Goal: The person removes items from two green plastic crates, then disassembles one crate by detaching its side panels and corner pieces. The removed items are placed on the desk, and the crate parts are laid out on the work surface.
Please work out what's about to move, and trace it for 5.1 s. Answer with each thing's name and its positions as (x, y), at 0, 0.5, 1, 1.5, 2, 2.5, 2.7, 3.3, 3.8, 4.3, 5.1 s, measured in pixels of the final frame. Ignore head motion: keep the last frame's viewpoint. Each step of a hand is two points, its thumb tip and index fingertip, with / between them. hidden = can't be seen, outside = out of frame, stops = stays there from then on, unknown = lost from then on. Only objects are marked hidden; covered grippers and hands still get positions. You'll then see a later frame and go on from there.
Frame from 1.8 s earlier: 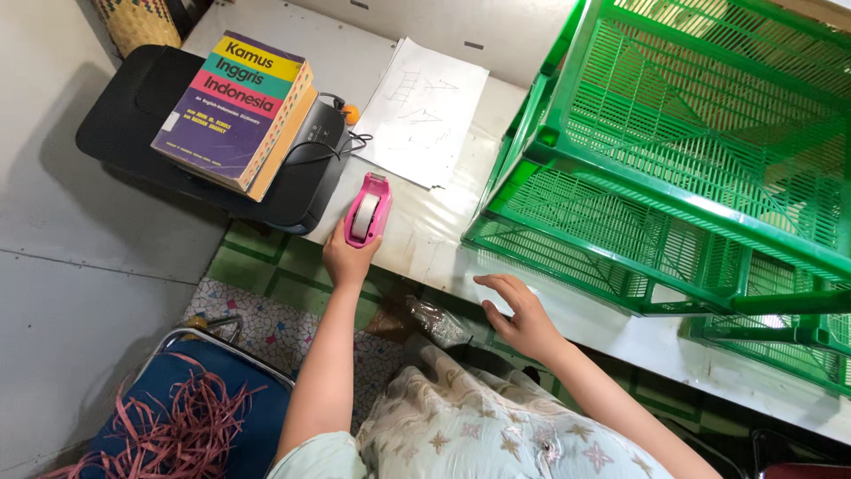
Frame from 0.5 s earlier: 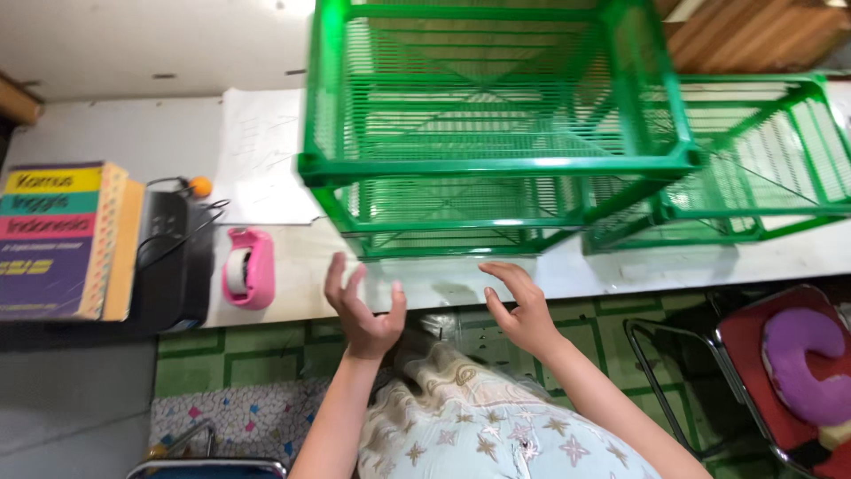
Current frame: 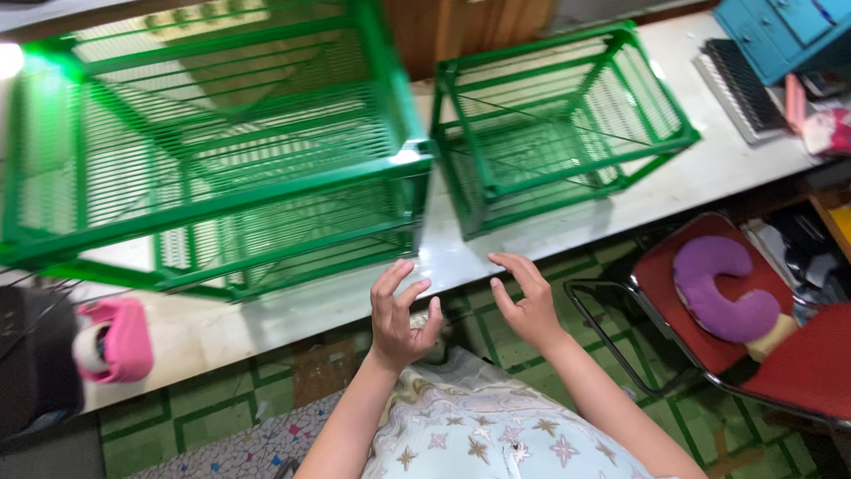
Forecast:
green two-tier plastic rack: (552, 133) (552, 133) (552, 133) (561, 137) (568, 138) (563, 151) (586, 148) (643, 124) (695, 92) (673, 89) (673, 89)
left hand: (433, 299)/(424, 282) (584, 243)/(589, 212) (639, 189)/(641, 156) (694, 158)/(681, 132) (703, 155)/(693, 146) (693, 166)/(690, 138) (641, 173)/(629, 144) (656, 173)/(605, 160) (692, 144)/(642, 127) (648, 174)/(624, 137) (400, 164)/(342, 120)
right hand: (496, 281)/(493, 257) (653, 249)/(659, 227) (690, 189)/(710, 170) (687, 163)/(680, 143) (701, 163)/(687, 155) (711, 167)/(703, 156) (736, 157)/(730, 147) (778, 150)/(802, 115) (820, 139)/outside (752, 154)/(780, 107) (486, 230)/(478, 192)

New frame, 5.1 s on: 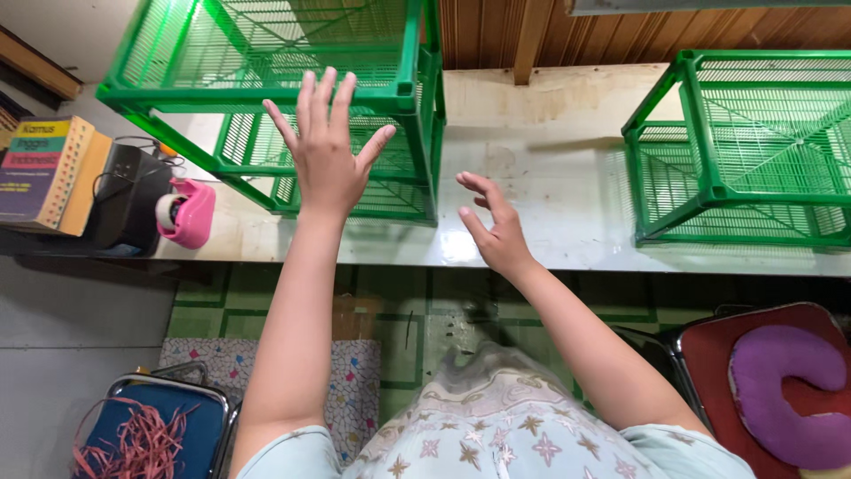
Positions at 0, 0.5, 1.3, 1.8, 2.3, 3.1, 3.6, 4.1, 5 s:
green three-tier plastic rack: (312, 100) (307, 107) (373, 173) (383, 189) (428, 202) (427, 181) (389, 177) (385, 173) (368, 183)
green plastic mesh tray: (286, 40) (280, 49) (348, 131) (292, 161) (265, 182) (274, 198) (227, 181) (223, 174) (186, 195)
left hand: (392, 127)/(348, 77) (371, 134)/(357, 117) (457, 232)/(439, 205) (352, 289)/(324, 263) (247, 272)/(258, 256) (267, 257)/(276, 244) (248, 264)/(224, 215) (262, 259)/(243, 229) (245, 270)/(227, 237)
right hand: (463, 212)/(465, 177) (419, 170)/(425, 128) (503, 230)/(507, 217) (434, 264)/(434, 233) (239, 290)/(261, 261) (243, 267)/(259, 237) (250, 259)/(274, 222) (260, 262)/(277, 224) (267, 279)/(304, 259)

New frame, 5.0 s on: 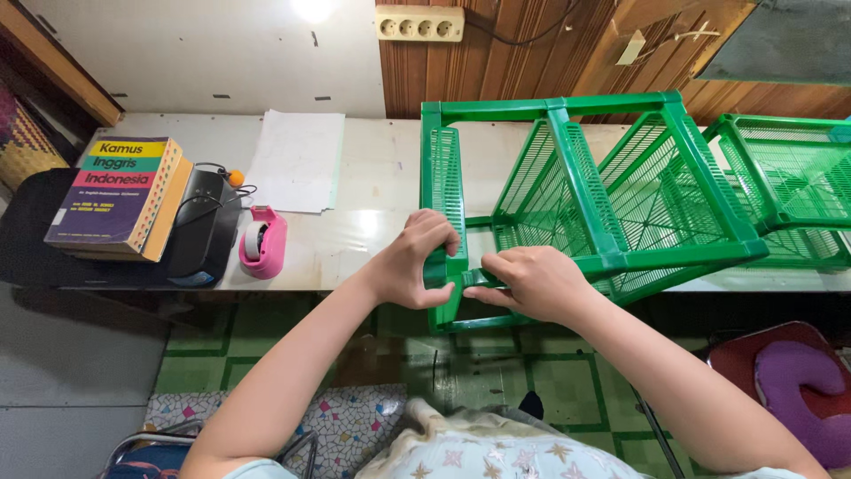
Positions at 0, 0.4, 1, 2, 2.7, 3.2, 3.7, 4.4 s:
green three-tier plastic rack: (574, 206) (574, 202) (578, 205) (561, 201) (562, 187) (581, 173) (581, 173) (551, 207)
green plastic mesh tray: (443, 206) (443, 206) (443, 206) (429, 202) (429, 195) (441, 191) (441, 191) (416, 205)
left hand: (449, 284)/(447, 251) (449, 268)/(445, 230) (429, 149)/(402, 108) (437, 146)/(431, 120) (438, 140)/(430, 105) (422, 161)/(403, 107) (382, 226)/(386, 184) (414, 324)/(407, 294)
right hand: (470, 293)/(506, 274) (467, 300)/(482, 262) (468, 172)/(476, 135) (438, 139)/(453, 129) (442, 140)/(466, 119) (500, 162)/(498, 107) (623, 222)/(614, 164) (730, 285)/(780, 264)

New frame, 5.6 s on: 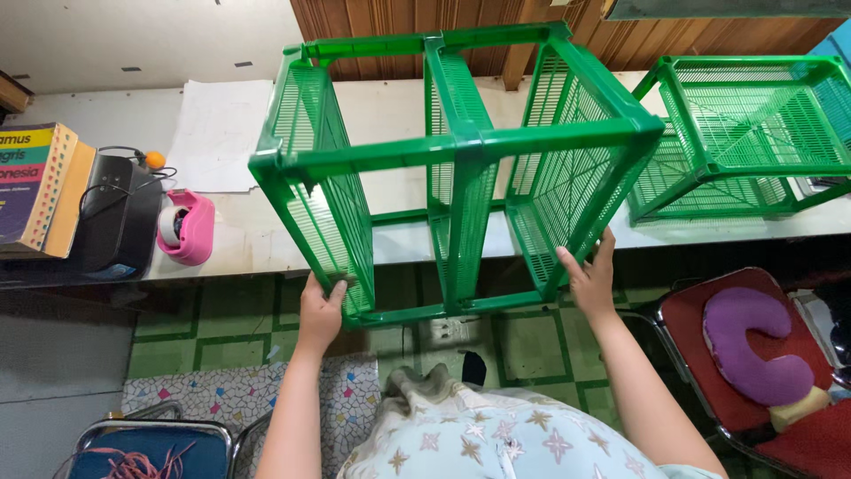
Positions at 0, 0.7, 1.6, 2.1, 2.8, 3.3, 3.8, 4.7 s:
green three-tier plastic rack: (459, 173) (456, 186) (461, 155) (457, 144) (447, 134) (439, 134) (430, 135) (432, 134)
green plastic mesh tray: (316, 180) (334, 193) (353, 162) (347, 152) (340, 138) (335, 128) (321, 134) (322, 138)
left hand: (343, 282)/(339, 269) (337, 224)/(336, 213) (345, 165)/(343, 155) (315, 156)/(293, 131) (342, 255)/(336, 220) (348, 260)/(348, 231) (329, 260)/(326, 236) (344, 280)/(306, 208)
right hand: (561, 249)/(595, 220) (570, 182)/(595, 172) (558, 144)/(569, 150) (524, 145)/(547, 99) (357, 254)/(355, 220) (355, 256)/(373, 236) (353, 256)/(391, 236) (372, 252)/(382, 211)

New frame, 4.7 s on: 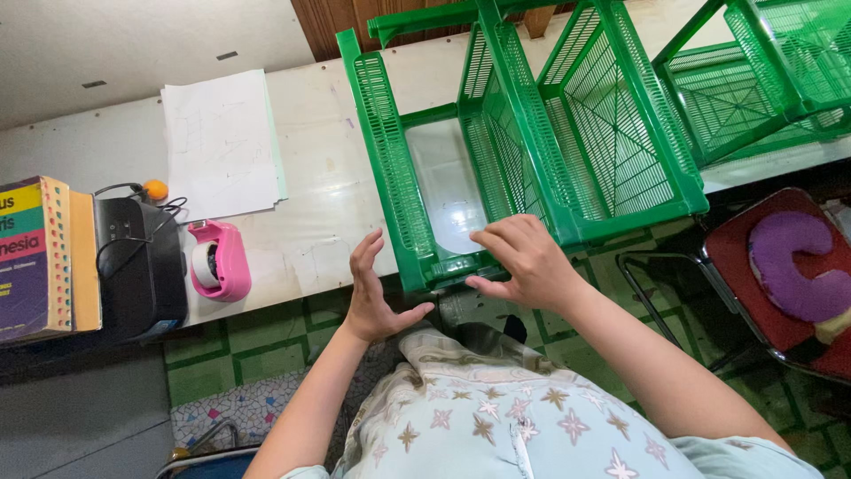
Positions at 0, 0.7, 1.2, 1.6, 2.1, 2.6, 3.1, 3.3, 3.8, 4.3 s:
green three-tier plastic rack: (519, 140) (511, 141) (503, 138) (506, 140) (530, 163) (531, 128) (523, 121) (533, 116) (533, 116) (523, 105)
green plastic mesh tray: (390, 162) (383, 165) (376, 163) (372, 162) (364, 193) (347, 168) (356, 152) (359, 150) stops
left hand: (429, 304)/(380, 240) (436, 305)/(404, 278) (397, 294)/(398, 281) (384, 287)/(385, 270) (355, 270)/(367, 252) (300, 167)/(326, 167) (313, 109)/(334, 118) (326, 111)/(278, 98) (408, 259)/(389, 192) (393, 262)/(377, 227)
right hand: (468, 280)/(474, 235) (702, 210)/(689, 201) (647, 214)/(631, 217) (671, 203)/(641, 197) (724, 167)/(697, 145) (714, 94)/(706, 78) (690, 46)/(686, 31) (703, 40)/(716, 2) (445, 248)/(420, 200) (397, 262)/(407, 224)

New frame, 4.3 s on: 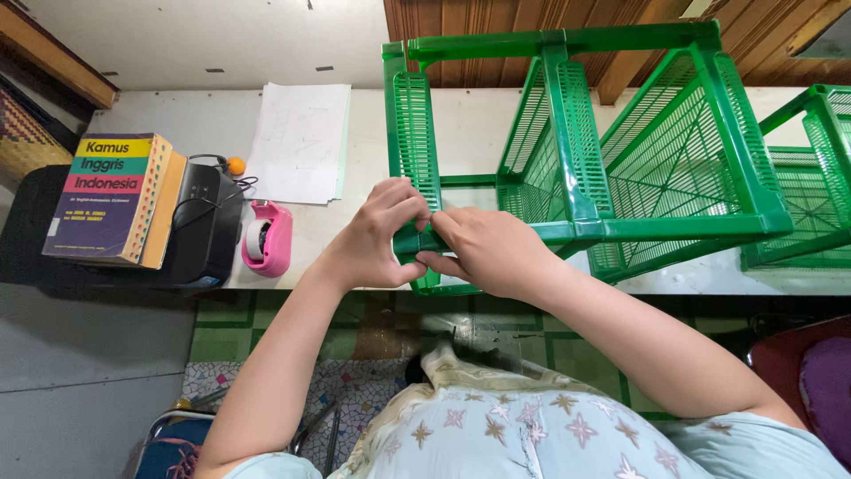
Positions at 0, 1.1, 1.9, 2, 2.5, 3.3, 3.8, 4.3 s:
green three-tier plastic rack: (565, 153) (579, 165) (597, 162) (599, 155) (600, 146) stops
green plastic mesh tray: (415, 157) (393, 176) (367, 170) (359, 169) (325, 198) (314, 237) (348, 188) (361, 197)
left hand: (420, 261)/(414, 226) (395, 237)/(342, 168) (339, 263)/(320, 207) (330, 271)/(310, 212) (274, 299)/(262, 240) (209, 341)/(256, 297) (287, 288)/(295, 271) (311, 289)/(319, 276)
right hand: (423, 260)/(440, 231) (433, 262)/(447, 224) (481, 240)/(485, 204) (488, 234)/(492, 199) (446, 303)/(436, 278) (432, 217)/(413, 229) (427, 244)/(418, 228) (424, 250)/(419, 230)

